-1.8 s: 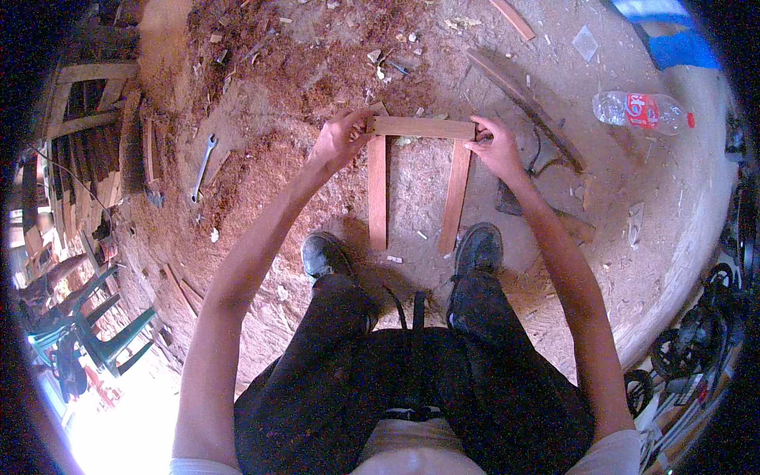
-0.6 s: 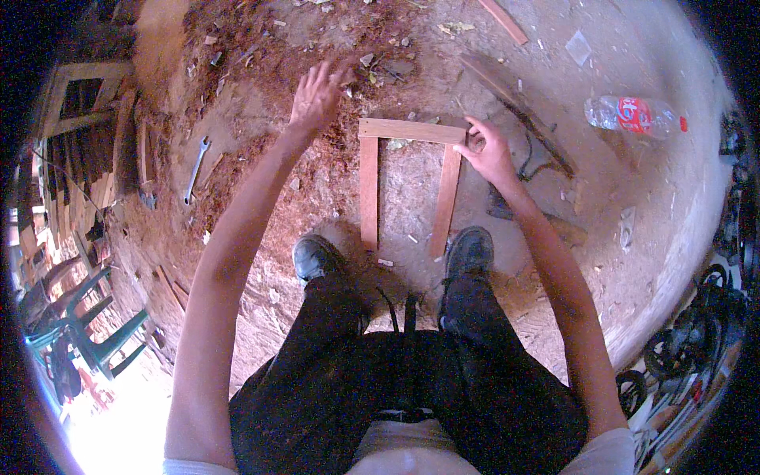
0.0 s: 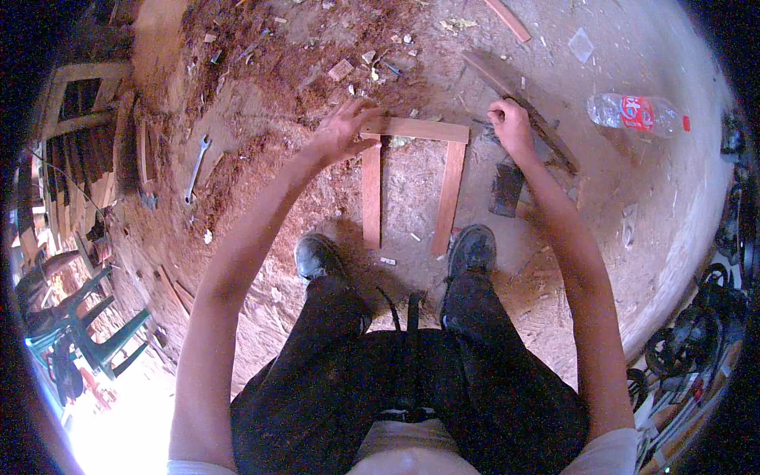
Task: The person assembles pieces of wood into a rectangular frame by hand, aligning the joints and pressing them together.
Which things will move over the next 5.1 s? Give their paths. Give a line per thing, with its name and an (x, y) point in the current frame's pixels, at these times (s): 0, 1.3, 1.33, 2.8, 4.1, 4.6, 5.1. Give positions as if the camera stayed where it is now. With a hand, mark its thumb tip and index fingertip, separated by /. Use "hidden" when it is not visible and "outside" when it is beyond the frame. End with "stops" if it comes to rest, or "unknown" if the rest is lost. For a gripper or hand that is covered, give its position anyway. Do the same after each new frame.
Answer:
left hand: (377, 143)/(381, 109) (370, 136)/(371, 116) stops
right hand: (490, 115)/(493, 110) (461, 143)/(462, 123) stops

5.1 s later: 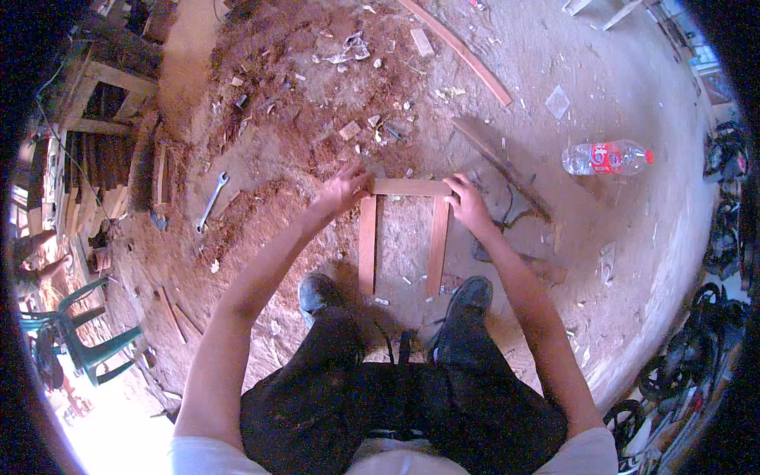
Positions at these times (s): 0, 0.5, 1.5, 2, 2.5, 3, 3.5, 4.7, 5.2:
short light-brown wooden slat: (410, 186) (414, 188) (415, 188) (414, 187) (413, 189) (415, 189) (414, 189) (431, 170) (439, 157)
reddish wooden slat: (367, 243) (367, 243) (367, 243) (367, 243) (367, 243) (367, 243) (367, 243) (365, 233) (374, 213)
left hand: (369, 195)/(375, 176) (371, 194)/(376, 174) (371, 192)/(374, 176) (371, 194)/(374, 177) (370, 195)/(374, 175) (367, 195)/(372, 173) (369, 194)/(372, 176) (378, 197)/(363, 162) (386, 187)/(386, 159)

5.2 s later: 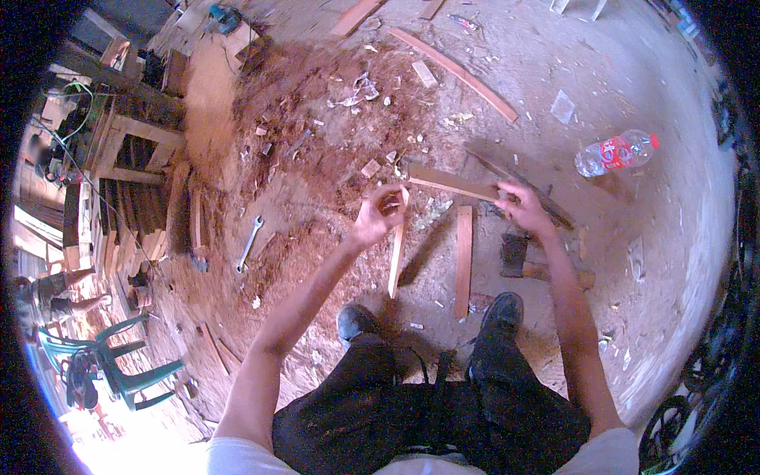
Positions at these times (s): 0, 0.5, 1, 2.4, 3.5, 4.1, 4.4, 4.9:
short light-brown wooden slat: (454, 183) (456, 184) (465, 178) (470, 177) (444, 191) (454, 193) stops
reddish wooden slat: (398, 243) (407, 233) (399, 262) (395, 282) (399, 253) (404, 248) stops
left hand: (407, 217)/(404, 191) (411, 207)/(408, 178) (399, 203)/(392, 184) (411, 226)/(411, 214) (403, 214)/(396, 193) (406, 213)/(404, 190) stops
right hand: (498, 204)/(495, 187) (505, 201)/(500, 184) (506, 205)/(500, 189) (496, 202)/(498, 200) (477, 204)/(475, 194) (493, 198)/(487, 187) stops

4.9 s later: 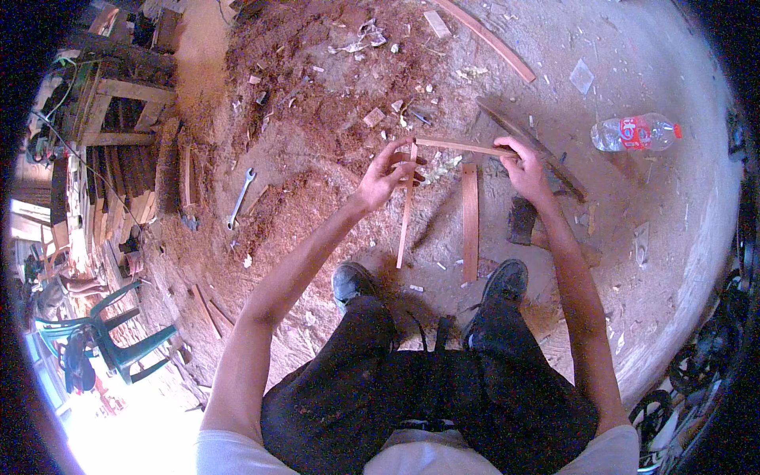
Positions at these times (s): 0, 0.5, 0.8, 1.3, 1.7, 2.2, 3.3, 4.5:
short light-brown wooden slat: (464, 146) (466, 135) (470, 138) (478, 143) (454, 135) stops
reddish wooden slat: (407, 207) (411, 208) (407, 208) (419, 215) (419, 214) (418, 215) (421, 216) (424, 211)
reddish wooden slat: (470, 222) (470, 222) (470, 222) (470, 222) (470, 222) (475, 224) (470, 210) (472, 158)
left hand: (412, 165)/(412, 141) (426, 166)/(413, 141) (421, 164)/(414, 151) (413, 181)/(409, 165) (415, 183)/(413, 153) (410, 184)/(410, 153) (416, 184)/(419, 170) (432, 168)/(439, 148)
right hand: (505, 156)/(498, 143) (505, 159)/(501, 145) (503, 164)/(501, 154) (502, 170)/(505, 158) (477, 192)/(480, 165) (466, 193)/(475, 159) (469, 177)/(470, 145) (474, 160)/(458, 144)

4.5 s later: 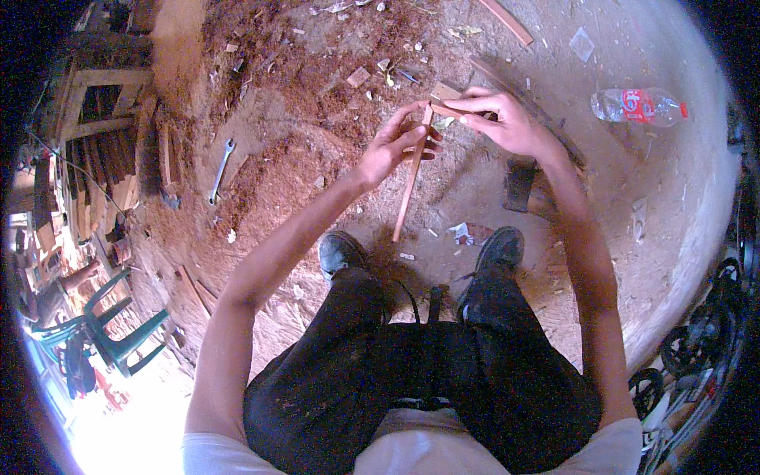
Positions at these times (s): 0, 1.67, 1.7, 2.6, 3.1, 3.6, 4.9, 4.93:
reddish wooden slat: (412, 175) (416, 153) (415, 153) (419, 152) (421, 151) (419, 150) (409, 127) (409, 126)
reddish wooden slat: (465, 116) (472, 116) (472, 116) (474, 114) (478, 112) (476, 112) (439, 70) (439, 69)
left hand: (421, 128)/(427, 108) (434, 139)/(426, 98) (434, 140)/(427, 99) (440, 144)/(430, 100) (441, 142)/(432, 100) (436, 139)/(429, 99) (410, 70)/(411, 58) (410, 71)/(410, 59)
right hand: (467, 120)/(449, 103) (478, 128)/(459, 103) (479, 129)/(459, 104) (483, 125)/(464, 103) (484, 124)/(465, 101) (481, 122)/(462, 101) (445, 76)/(435, 63) (444, 75)/(433, 62)

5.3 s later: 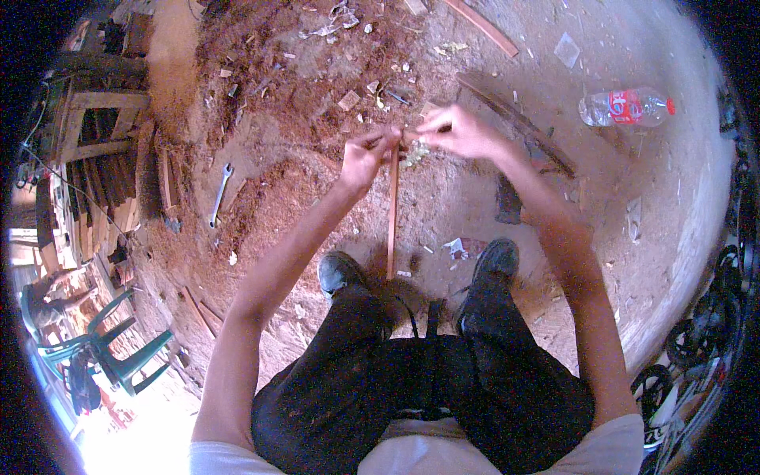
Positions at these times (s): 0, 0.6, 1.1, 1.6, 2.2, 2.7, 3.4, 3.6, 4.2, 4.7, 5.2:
reddish wooden slat: (393, 208) (377, 221) (367, 216) (375, 215) (368, 216) (365, 217) (363, 216) (367, 219) stops
reddish wooden slat: (420, 135) (415, 156) (426, 158) (428, 157) (435, 159) (432, 159) (433, 163) (431, 162) (427, 156) stops
left hand: (392, 135)/(396, 134) (381, 154)/(383, 150) (370, 154)/(371, 150) (373, 155)/(371, 149) (373, 154)/(369, 147) (371, 154)/(367, 147) (370, 159)/(362, 147) (376, 161)/(368, 147) (380, 163)/(369, 149) stops
right hand: (423, 139)/(417, 131) (421, 156)/(418, 147) (455, 154)/(455, 141) (449, 165)/(444, 156) (502, 171)/(500, 158) (513, 154)/(511, 150) (508, 152)/(509, 144) (471, 177)/(472, 161) (466, 170)/(458, 154) stops

